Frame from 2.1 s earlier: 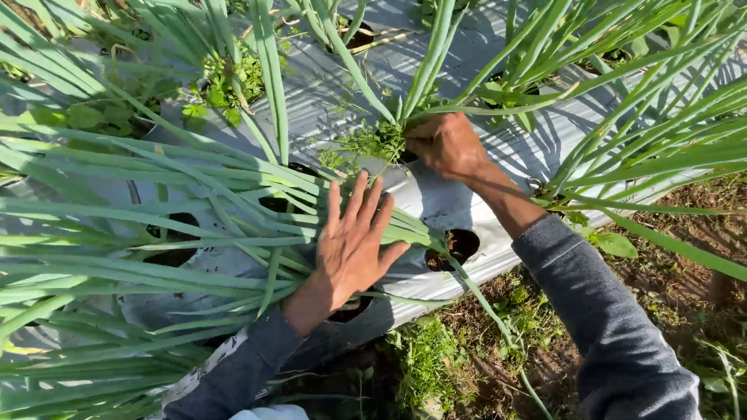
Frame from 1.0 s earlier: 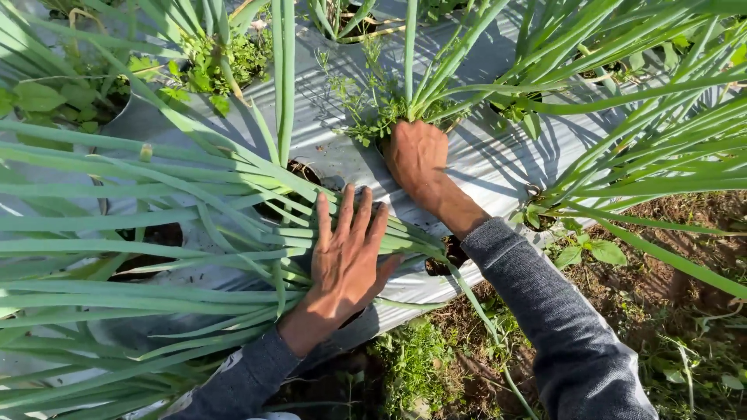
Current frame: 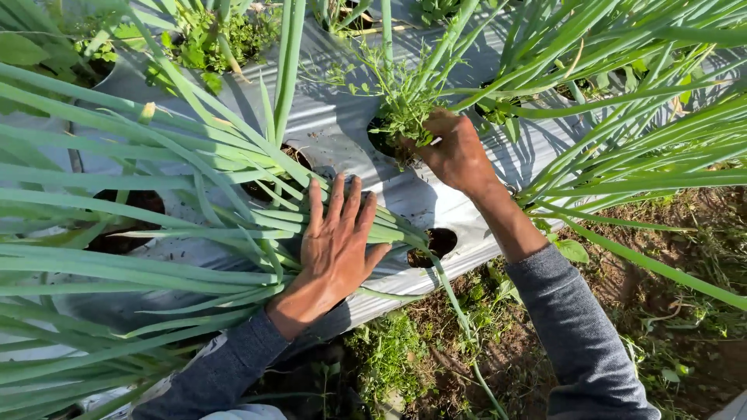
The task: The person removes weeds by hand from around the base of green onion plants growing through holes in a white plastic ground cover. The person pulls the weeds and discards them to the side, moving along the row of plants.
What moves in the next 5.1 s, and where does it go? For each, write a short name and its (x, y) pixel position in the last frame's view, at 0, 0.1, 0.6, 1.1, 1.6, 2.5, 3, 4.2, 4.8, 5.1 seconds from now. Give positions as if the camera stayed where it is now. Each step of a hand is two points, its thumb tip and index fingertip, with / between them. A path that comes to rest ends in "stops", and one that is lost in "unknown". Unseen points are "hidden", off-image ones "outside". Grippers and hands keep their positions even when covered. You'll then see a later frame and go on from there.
feathery weed clump: (405, 107) (421, 105) (438, 105) (406, 111) (417, 120) (418, 118) (375, 130) (380, 127) (410, 113) (440, 102)
right hand: (420, 151)/(431, 151) (433, 146)/(440, 152) (437, 137)/(459, 134) (422, 137)/(437, 135) (443, 146)/(453, 133) (437, 127)/(443, 124) (421, 133)/(417, 134) (403, 156)/(418, 139) (431, 148)/(437, 139) (458, 146)/(463, 132)

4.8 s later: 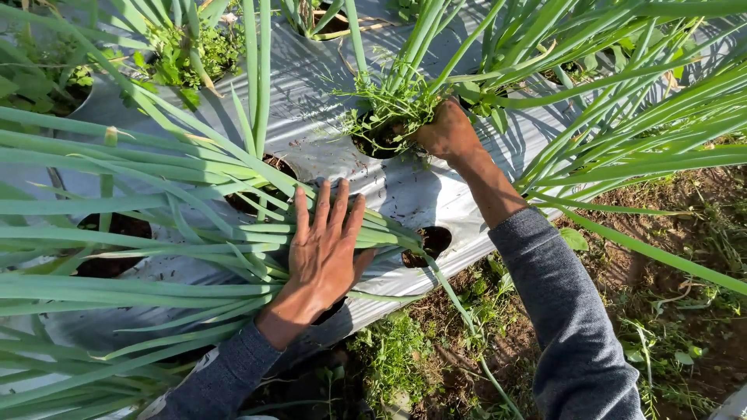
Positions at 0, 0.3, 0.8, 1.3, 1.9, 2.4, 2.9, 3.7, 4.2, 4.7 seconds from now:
feathery weed clump: (394, 111) (425, 98) (367, 120) (388, 108) (362, 126) (388, 112) (522, 227) (516, 289) (498, 295) (498, 295)
left hand: (377, 251)/(361, 199) (373, 250)/(359, 197) (374, 249)/(360, 197) (376, 250)/(360, 199) (369, 246)/(360, 199) (378, 249)/(367, 197) (418, 278)/(424, 229) (445, 313)/(461, 275) (468, 327)/(478, 289) (483, 308)/(499, 282)
right hand: (419, 144)/(425, 135) (446, 140)/(450, 126) (408, 148)/(411, 130) (427, 134)/(433, 122) (411, 133)/(415, 121) (427, 134)/(434, 135) (485, 229)/(502, 260) (515, 318)/(525, 310) (525, 251)/(531, 246) (534, 237)/(535, 232)

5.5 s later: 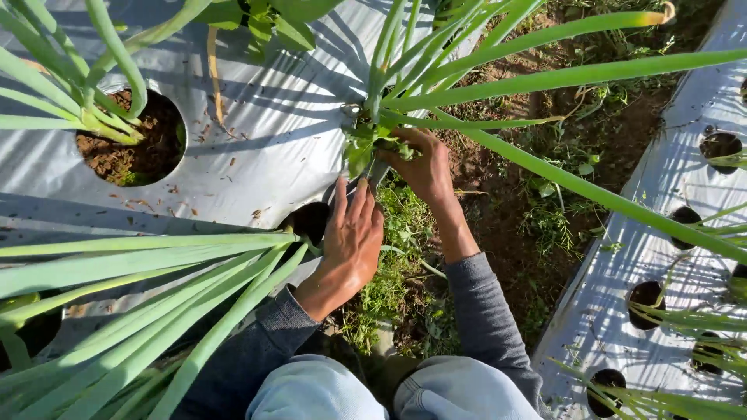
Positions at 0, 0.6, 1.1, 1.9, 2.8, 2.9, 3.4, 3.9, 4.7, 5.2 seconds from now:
small broadleaf weed: (373, 146) (427, 149) (362, 129) (357, 135) (445, 150) (428, 154) hidden hidden hidden hidden
large broadleaf weed: (266, 21) (266, 21) (266, 21) (266, 21) (266, 21) (266, 21) (266, 21) (255, 6) outside outside
left hand: (359, 233)/(383, 209) (370, 257)/(365, 221) (372, 254)/(368, 218) (371, 256)/(366, 218) (365, 256)/(366, 212) (365, 255)/(366, 210) (364, 226)/(359, 192) (319, 203)/(305, 146) (311, 207)/(312, 147) (301, 206)/(310, 139)
right hand: (395, 152)/(397, 142) (426, 148)/(430, 134) (376, 140)/(371, 135) (362, 149)/(369, 121) (427, 167)/(431, 170) (424, 172)/(429, 170) (403, 159)/(399, 144) (254, 41)/(284, 41) outside (291, 23)/(313, 6)

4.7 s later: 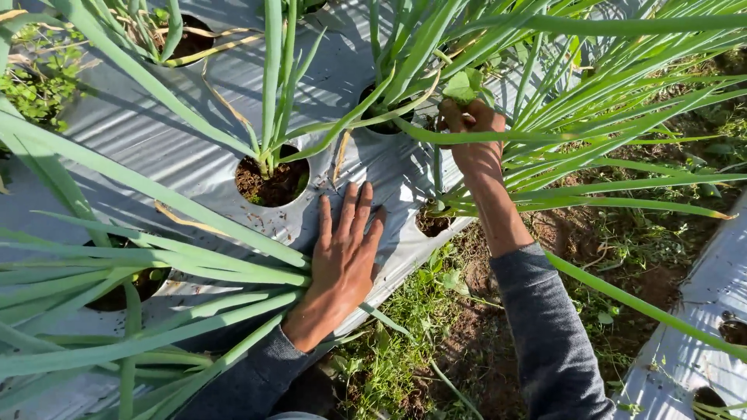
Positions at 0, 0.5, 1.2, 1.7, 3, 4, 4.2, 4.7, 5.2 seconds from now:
large broadleaf weed: (465, 89) (418, 107) (415, 107) (433, 105) (467, 226) (453, 275) hidden hidden hidden
dried tan onion leaf: (340, 157) (340, 157) (340, 157) (340, 157) (340, 157) (340, 157) (340, 157) (340, 157) (389, 141)
left hand: (364, 263)/(382, 216) (356, 260)/(384, 210) (357, 256)/(383, 210) (359, 258)/(384, 210) (380, 275)/(388, 218) (382, 274)/(390, 220) (378, 269)/(383, 212) (364, 247)/(359, 193) (357, 260)/(365, 195)
right hand: (444, 99)/(443, 114) (395, 132)/(412, 126) (395, 120)/(403, 125) (400, 121)/(413, 109) (431, 225)/(431, 234) (457, 284)/(464, 287) (440, 262)/(443, 248) (370, 121)/(367, 106) (409, 139)/(410, 134)

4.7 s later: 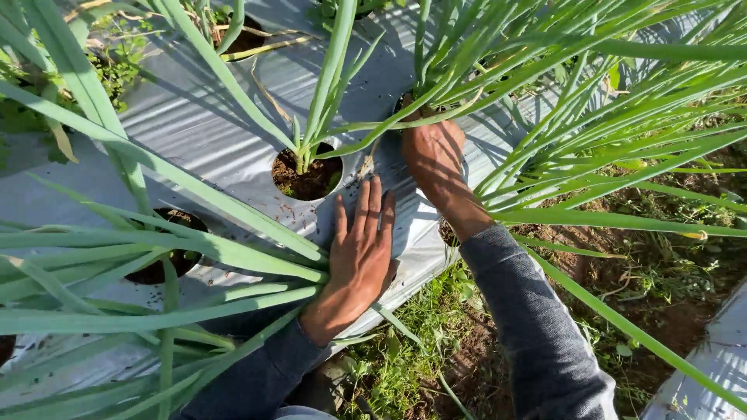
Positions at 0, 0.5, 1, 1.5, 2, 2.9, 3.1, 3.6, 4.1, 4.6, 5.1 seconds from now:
dried tan onion leaf: (373, 149) (421, 147) (469, 98) (476, 107) (502, 119) (416, 145) (389, 161) (385, 165) (401, 165) (405, 163) (393, 157)
left hand: (389, 248)/(390, 194) (381, 261)/(396, 197) (409, 261)/(410, 199) (400, 257)/(418, 199) (396, 261)/(406, 192) (376, 241)/(395, 194) (377, 236)/(399, 193) (377, 226)/(399, 194) (377, 234)/(398, 194) (378, 231)/(402, 194) (374, 241)/(399, 197)
right hand: (409, 126)/(407, 111) (442, 147)/(443, 143) (450, 93)/(444, 98) (454, 98)/(456, 104) (474, 117)/(475, 119) (413, 116)/(409, 116) (418, 116)/(411, 96) (402, 110)/(401, 110) (414, 111)/(412, 119) (422, 129)/(428, 131) (405, 122)/(414, 125)

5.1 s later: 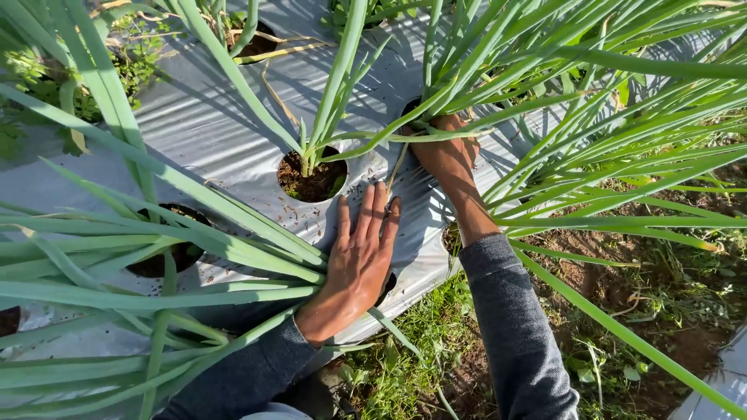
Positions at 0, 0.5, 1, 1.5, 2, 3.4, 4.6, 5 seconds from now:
dried tan onion leaf: (398, 163) (398, 164) (407, 162) (382, 159) (408, 166) (393, 156) (469, 300) (512, 316)
left hand: (376, 245)/(402, 202) (370, 245)/(401, 203) (389, 244)/(402, 202) (373, 251)/(402, 206) (384, 264)/(400, 201) (379, 262)/(403, 203) (439, 310)/(449, 253) (453, 349)/(462, 303)
right hand: (411, 129)/(420, 133) (420, 132)/(426, 128) (432, 146)/(428, 139) (411, 125)/(406, 116) (447, 144)/(457, 159) (434, 132)/(440, 135) (490, 311)/(483, 309) (520, 345)/(524, 334)

